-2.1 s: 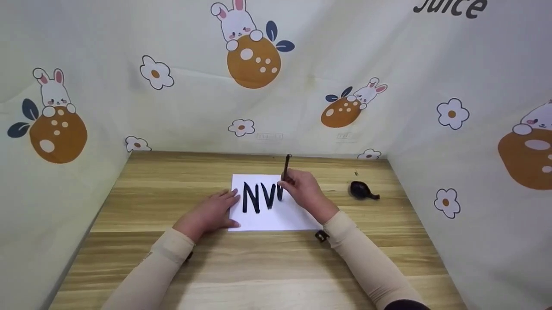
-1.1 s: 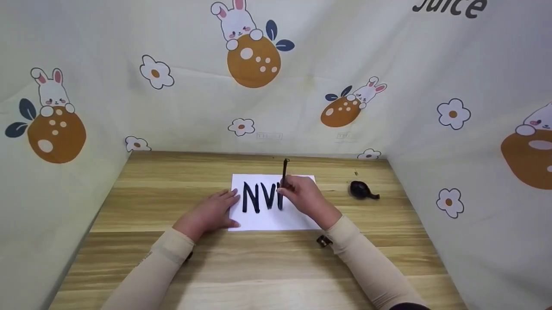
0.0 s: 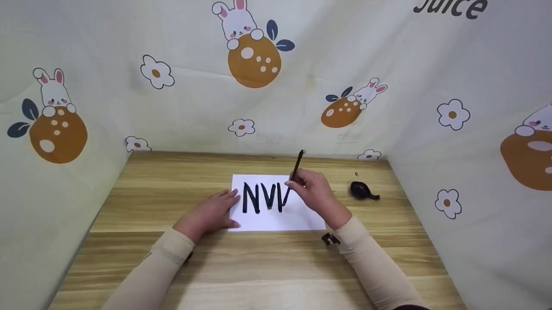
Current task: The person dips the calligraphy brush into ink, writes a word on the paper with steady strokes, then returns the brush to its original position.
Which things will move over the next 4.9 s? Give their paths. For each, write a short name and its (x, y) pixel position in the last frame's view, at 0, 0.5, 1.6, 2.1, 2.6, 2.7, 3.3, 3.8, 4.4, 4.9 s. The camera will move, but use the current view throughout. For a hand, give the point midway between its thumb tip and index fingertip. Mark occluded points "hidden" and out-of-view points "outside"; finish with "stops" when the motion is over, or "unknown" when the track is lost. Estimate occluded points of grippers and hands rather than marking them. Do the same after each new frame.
dark calligraphy brush: (293, 177) (298, 169) (293, 170) (292, 173) (292, 177) (292, 177) (293, 183) (293, 185) (300, 177) (304, 170)
right hand: (284, 186) (290, 177) (285, 175) (284, 180) (284, 184) (284, 185) (286, 190) (286, 192) (290, 184) (296, 175)

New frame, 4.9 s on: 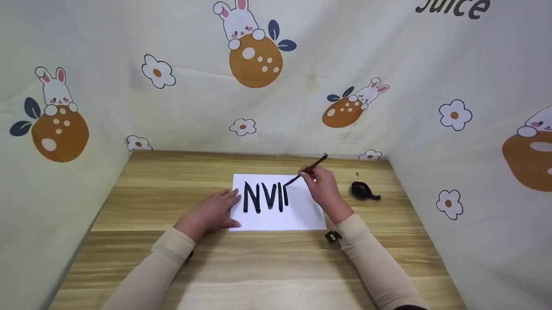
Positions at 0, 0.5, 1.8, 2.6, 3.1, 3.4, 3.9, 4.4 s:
dark calligraphy brush: (305, 171) (304, 171) (305, 177) (296, 181) (294, 181) (294, 181) (297, 179) (308, 173)
right hand: (297, 175) (296, 175) (297, 183) (289, 189) (287, 190) (286, 191) (288, 188) (298, 180)

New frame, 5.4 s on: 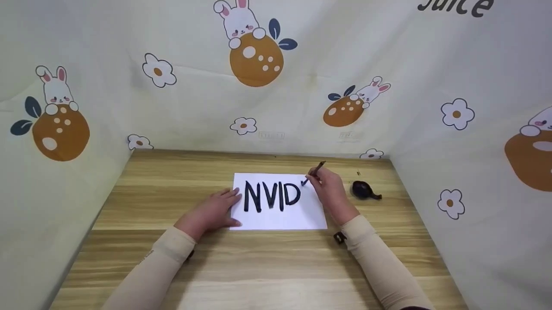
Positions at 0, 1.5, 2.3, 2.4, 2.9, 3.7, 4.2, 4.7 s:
dark calligraphy brush: (314, 173) (313, 181) (312, 185) (312, 186) (311, 187) (322, 181) stops
right hand: (305, 178) (304, 187) (304, 193) (304, 194) (303, 197) (312, 188) (317, 181) (316, 182)

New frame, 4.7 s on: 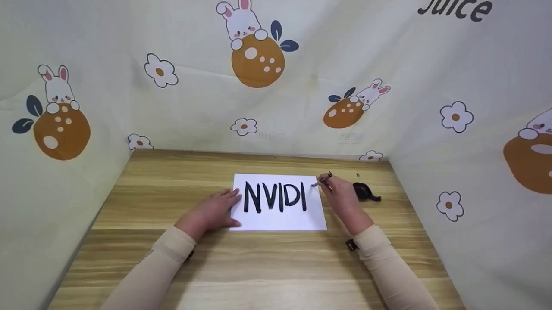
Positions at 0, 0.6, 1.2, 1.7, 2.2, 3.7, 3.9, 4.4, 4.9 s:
dark calligraphy brush: (322, 180) (319, 183) (320, 187) (319, 190) (328, 180) (327, 183) (329, 185) (331, 186) (335, 179)
right hand: (316, 183) (313, 188) (311, 193) (310, 196) (317, 186) (320, 189) (321, 191) (324, 192) (327, 185)

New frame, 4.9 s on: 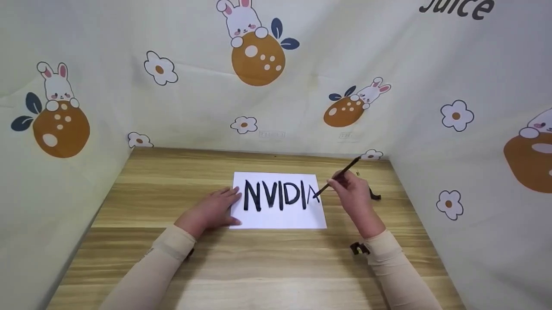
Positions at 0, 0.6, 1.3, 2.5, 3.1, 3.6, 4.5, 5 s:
dark calligraphy brush: (336, 177) (340, 175) (338, 178) (344, 176) (348, 174) (367, 179) (383, 180) (378, 188)
right hand: (327, 184) (329, 180) (330, 182) (336, 179) (341, 170) (359, 173) (377, 179) (372, 188)

